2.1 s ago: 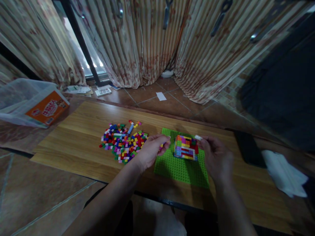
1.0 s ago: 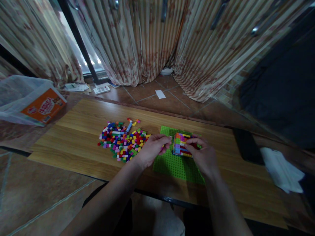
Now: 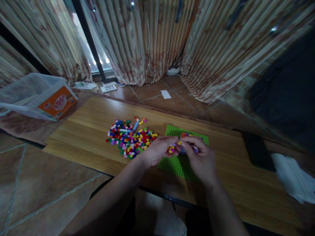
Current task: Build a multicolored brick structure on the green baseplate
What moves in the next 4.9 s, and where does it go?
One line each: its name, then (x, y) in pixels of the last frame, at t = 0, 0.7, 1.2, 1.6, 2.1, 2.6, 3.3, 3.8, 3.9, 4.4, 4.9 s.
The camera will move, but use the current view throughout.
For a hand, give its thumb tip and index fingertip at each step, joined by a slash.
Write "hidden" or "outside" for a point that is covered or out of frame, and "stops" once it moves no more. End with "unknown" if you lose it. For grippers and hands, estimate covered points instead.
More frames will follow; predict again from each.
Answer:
handful of small colored bricks: (173, 149) (173, 145) (170, 148) (171, 148) (172, 138) (172, 138) hidden hidden hidden hidden hidden
small yellow brick: (180, 143) (179, 143) (179, 142) (183, 142) (185, 142) (187, 141) (197, 143) hidden hidden hidden hidden
left hand: (180, 138)/(181, 146) (173, 129)/(180, 139) (182, 138)/(181, 141) (185, 140)/(182, 143) (186, 139)/(183, 142) (186, 138)/(183, 141) (182, 138)/(178, 142) (183, 139)/(178, 143) (183, 139)/(178, 143) (182, 139)/(178, 144) (185, 141)/(180, 144)
right hand: (183, 143)/(180, 141) (184, 143)/(182, 140) (179, 146)/(178, 140) (182, 144)/(183, 142) (185, 143)/(182, 143) (190, 143)/(187, 142) (199, 143)/(198, 144) (199, 142)/(198, 145) stops

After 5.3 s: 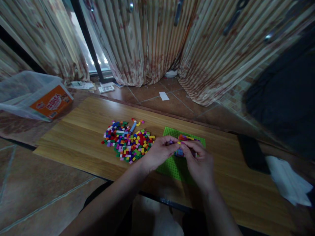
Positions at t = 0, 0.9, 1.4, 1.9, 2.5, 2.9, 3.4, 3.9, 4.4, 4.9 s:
small magenta brick: (179, 145) (195, 148) (194, 147) (194, 145) hidden hidden hidden hidden hidden hidden
right hand: (182, 145)/(180, 145) (199, 147)/(197, 148) (195, 145)/(195, 148) (195, 146)/(194, 144) (194, 147)/(192, 147) (195, 147)/(195, 148) (196, 148)/(194, 149) (196, 147)/(196, 149) (194, 145)/(196, 149) (209, 141)/(206, 143)

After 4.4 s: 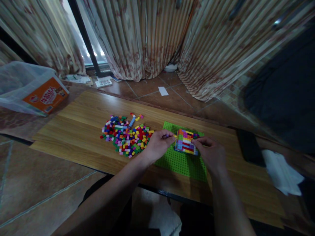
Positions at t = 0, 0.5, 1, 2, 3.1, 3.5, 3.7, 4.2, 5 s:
handful of small colored bricks: (165, 137) (168, 138) (168, 140) (170, 144) (169, 144) (169, 144) (169, 144) (170, 143) (172, 147)
small yellow brick: (175, 136) (178, 138) (184, 138) (197, 139) hidden hidden hidden hidden hidden
small pale pink brick: hidden hidden hidden hidden hidden hidden hidden (171, 140) (178, 140)
left hand: (177, 138)/(176, 140) (181, 140)/(179, 141) (188, 141)/(186, 141) (176, 138)/(179, 135) (175, 136)/(178, 136) (175, 136)/(178, 136) (176, 136)/(178, 136) (173, 126)/(179, 135) (181, 132)/(180, 140)
right hand: (193, 139)/(194, 143) (208, 135)/(204, 137) (185, 141)/(182, 139) (199, 140)/(195, 136) (200, 139)/(199, 138) (197, 139)/(198, 139) (195, 139)/(197, 139) (196, 138)/(198, 139) (182, 142)/(180, 141)

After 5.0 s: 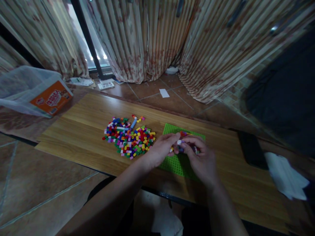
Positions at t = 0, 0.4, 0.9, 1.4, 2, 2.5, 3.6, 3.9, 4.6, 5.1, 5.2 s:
small pale pink brick: (179, 142) (185, 142) (203, 139) (199, 142) (197, 142) (199, 141) (197, 142) hidden hidden hidden hidden
left hand: (182, 134)/(182, 142) (190, 142)/(186, 146) (184, 138)/(180, 142) (182, 137)/(180, 142) (182, 137)/(179, 142) (182, 137)/(179, 143) (182, 137)/(179, 143) (182, 138)/(179, 143) (183, 139)/(180, 144) (187, 143)/(184, 144) (188, 144)/(185, 144)
right hand: (183, 144)/(181, 143) (186, 144)/(184, 143) (204, 140)/(202, 135) (200, 142)/(200, 143) (196, 143)/(198, 142) (199, 143)/(198, 142) (196, 143)/(198, 140) (200, 142)/(199, 140) (197, 140)/(198, 140) (190, 143)/(185, 137) (186, 144)/(181, 139)

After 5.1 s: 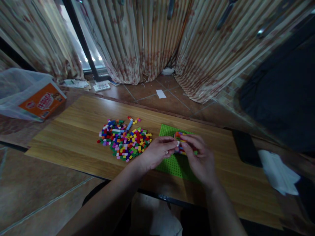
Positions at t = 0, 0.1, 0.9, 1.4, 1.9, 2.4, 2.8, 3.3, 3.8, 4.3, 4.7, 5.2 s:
handful of small colored bricks: (167, 152) (168, 153) (170, 146) (168, 146) (164, 145) (163, 146) (163, 146) (164, 147) (163, 147) (165, 142) (166, 141) (168, 147)
small white brick: (178, 144) (179, 143) (197, 139) (198, 142) (191, 145) (193, 144) (193, 145) hidden hidden hidden hidden hidden
small cream brick: hidden hidden hidden hidden hidden hidden hidden hidden hidden (166, 146) (169, 144) (176, 142)
left hand: (183, 144)/(180, 145) (183, 145)/(181, 145) (172, 136)/(178, 141) (173, 136)/(177, 139) (170, 137)/(173, 138) (171, 137)/(172, 139) (171, 138)/(172, 139) (172, 137)/(173, 139) (172, 137)/(172, 139) (164, 127)/(173, 135) (165, 126)/(174, 134) (177, 137)/(175, 143)
right hand: (185, 144)/(180, 138) (182, 145)/(176, 140) (197, 141)/(197, 139) (198, 143)/(197, 141) (191, 145)/(189, 145) (194, 146)/(192, 145) (193, 147)/(192, 147) (198, 142)/(199, 141) (193, 142)/(194, 142) (193, 142)/(193, 140) (169, 147)/(167, 144) (179, 144)/(177, 139)

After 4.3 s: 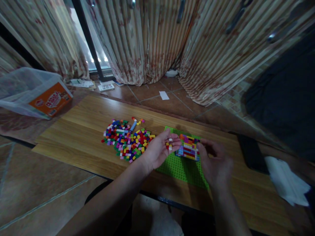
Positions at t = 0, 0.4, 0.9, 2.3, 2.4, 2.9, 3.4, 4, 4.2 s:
small cream brick: (170, 148) (173, 146) (180, 144) (194, 147) (194, 148) (195, 146) hidden hidden hidden
left hand: (169, 129)/(177, 137) (170, 128)/(179, 137) (181, 140)/(179, 146) (179, 141)/(177, 145) (179, 140)/(177, 145) (178, 140)/(176, 145) (177, 140)/(178, 144) (170, 131)/(179, 138) (171, 129)/(181, 137)
right hand: (198, 145)/(197, 142) (174, 150)/(171, 146) (184, 147)/(181, 142) (197, 148)/(195, 147) (196, 149)/(194, 148) (196, 148)/(196, 148) (195, 147)/(196, 146) (184, 148)/(182, 145) (173, 150)/(173, 147)

